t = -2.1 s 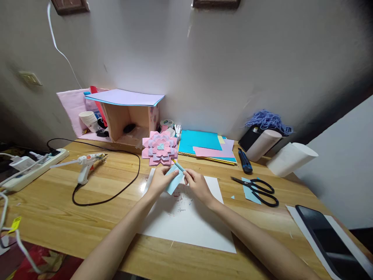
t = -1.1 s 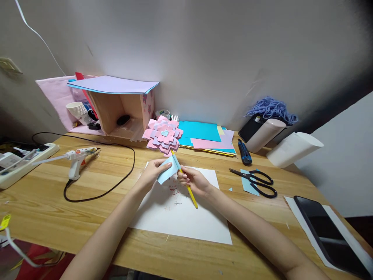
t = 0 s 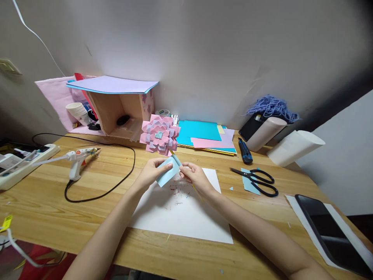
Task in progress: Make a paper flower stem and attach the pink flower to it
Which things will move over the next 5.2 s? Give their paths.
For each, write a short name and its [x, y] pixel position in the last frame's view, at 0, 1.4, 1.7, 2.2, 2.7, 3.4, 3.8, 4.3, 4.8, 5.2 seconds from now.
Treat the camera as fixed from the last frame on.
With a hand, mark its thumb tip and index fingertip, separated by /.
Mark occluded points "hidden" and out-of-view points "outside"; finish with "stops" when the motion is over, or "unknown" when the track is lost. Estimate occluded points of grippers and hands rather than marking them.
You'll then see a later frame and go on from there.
pink paper flower on a yellow stem: [162, 138] [160, 134] [155, 134] [153, 130] [164, 125] [167, 126] [167, 126] [167, 126] [166, 127] [164, 129]
light blue paper strip: [168, 171] [178, 160] [176, 159] [183, 154] [162, 168] [158, 160] stops
left hand: [174, 165]/[175, 164] [180, 165]/[180, 167] [175, 161]/[176, 161] [183, 172]/[177, 154] [176, 167]/[181, 169] [172, 163]/[181, 165] [171, 162]/[180, 165] [171, 163]/[179, 164] [173, 164]/[181, 163] [174, 163]/[182, 162]
right hand: [180, 166]/[178, 167] [180, 169]/[182, 158] [179, 170]/[181, 160] [178, 172]/[178, 171] stops

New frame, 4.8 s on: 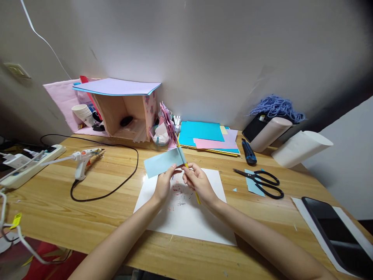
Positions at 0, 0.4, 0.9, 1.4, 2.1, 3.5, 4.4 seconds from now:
pink paper flower on a yellow stem: [170, 128] [168, 130] [151, 148] [150, 170] [158, 163] stops
light blue paper strip: [163, 163] [163, 163] [154, 181] [161, 195] [171, 188] stops
white hot glue gun: [85, 159] [85, 159] [85, 159] [85, 159] [85, 159] [173, 187] [197, 180]
left hand: [176, 165]/[184, 163] [177, 164]/[185, 163] [160, 180]/[164, 177] [166, 197]/[173, 194] [118, 191]/[127, 194] [165, 222]/[168, 218] [171, 203]/[173, 196]
right hand: [186, 167]/[184, 170] [186, 166]/[181, 170] [178, 178]/[174, 182] [181, 186]/[177, 188] [183, 185]/[180, 180] [163, 206]/[151, 200] [192, 184]/[196, 203]

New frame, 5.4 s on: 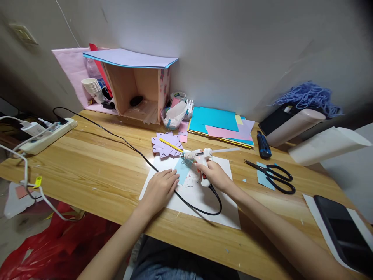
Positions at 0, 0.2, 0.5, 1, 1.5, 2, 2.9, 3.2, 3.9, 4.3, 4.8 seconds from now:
white hot glue gun: [200, 159] [201, 160] [201, 159] [205, 161] [211, 165] [216, 167] [201, 158] [201, 159] [210, 164] [212, 165] [216, 168]
right hand: [196, 163]/[200, 175] [197, 163]/[202, 175] [196, 163]/[202, 175] [200, 164]/[207, 178] [205, 167]/[213, 182] [210, 171]/[217, 186] [199, 163]/[203, 175] [198, 162]/[204, 174] [205, 167]/[211, 180] [207, 168]/[214, 181] [210, 170]/[213, 184]

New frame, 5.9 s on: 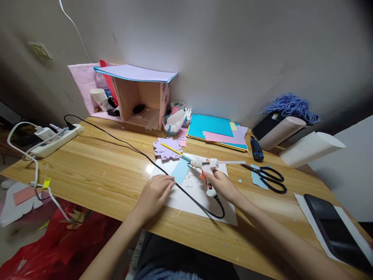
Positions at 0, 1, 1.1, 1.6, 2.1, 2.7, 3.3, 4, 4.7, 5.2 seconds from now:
pink paper flower on a yellow stem: [169, 149] [169, 149] [169, 149] [169, 149] [169, 149] [171, 139] [178, 131] [178, 128] [174, 133] [172, 137]
light blue paper strip: [181, 171] [181, 171] [181, 171] [181, 171] [181, 171] [181, 164] [186, 157] [188, 159] [188, 161] [189, 162]
white hot glue gun: [206, 169] [171, 152] [148, 140] [95, 142] [96, 144] [100, 140] stops
left hand: [172, 186]/[177, 185] [148, 176]/[158, 169] [131, 170]/[135, 159] [96, 156]/[101, 152] [93, 156]/[95, 156] [177, 155]/[177, 158] [188, 157]/[183, 162] [191, 159]/[187, 164] [194, 159]/[191, 163] [195, 160]/[190, 166]
right hand: [205, 170]/[206, 182] [161, 163]/[158, 167] [132, 158]/[135, 155] [98, 155]/[97, 150] [192, 151]/[190, 153] [205, 162]/[205, 164] [210, 156]/[206, 160] [210, 159]/[208, 160] stops

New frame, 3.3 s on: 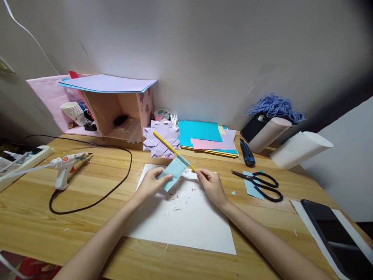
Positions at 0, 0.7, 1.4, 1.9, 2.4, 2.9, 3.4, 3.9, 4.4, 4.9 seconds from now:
pink paper flower on a yellow stem: [164, 142] [164, 141] [161, 147] [158, 151] [156, 155] [155, 156] [155, 156] [155, 157] [154, 157] [155, 152]
light blue paper strip: [173, 173] [176, 177] [177, 180] [177, 182] [177, 183] [179, 182] [179, 182] [179, 182] [179, 183] [176, 184]
left hand: [173, 175]/[168, 180] [176, 179]/[173, 183] [179, 179]/[177, 182] [180, 180]/[176, 185] [180, 182]/[177, 184] [181, 183]/[179, 185] [181, 182]/[179, 185] [181, 182]/[179, 188] [182, 182]/[179, 186] [178, 177]/[180, 181]

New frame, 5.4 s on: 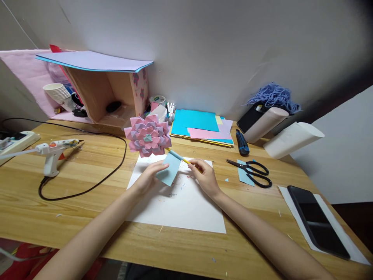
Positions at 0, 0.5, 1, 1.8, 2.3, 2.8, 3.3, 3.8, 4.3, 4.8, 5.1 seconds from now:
pink paper flower on a yellow stem: [150, 138] [149, 139] [150, 139] [148, 141] [147, 142] [151, 138] [149, 140] [147, 142] [146, 143] [140, 152] [141, 150]
light blue paper strip: [169, 169] [168, 169] [168, 169] [169, 171] [169, 172] [169, 167] [168, 169] [169, 171] [170, 172] [165, 179] [168, 182]
left hand: [170, 164]/[176, 162] [166, 161]/[170, 158] [168, 162]/[172, 155] [168, 163]/[169, 162] [170, 164]/[173, 164] [165, 161]/[170, 156] [166, 161]/[169, 158] [168, 163]/[169, 165] [172, 165]/[177, 168] [169, 160]/[173, 160] [172, 161]/[175, 160]
right hand: [190, 164]/[187, 164] [190, 165]/[187, 165] [191, 164]/[188, 166] [190, 165]/[188, 167] [190, 166]/[187, 167] [191, 164]/[188, 165] [190, 165]/[188, 167] [190, 166]/[187, 168] [189, 166]/[187, 168] [183, 170]/[180, 169] [180, 170]/[177, 169]

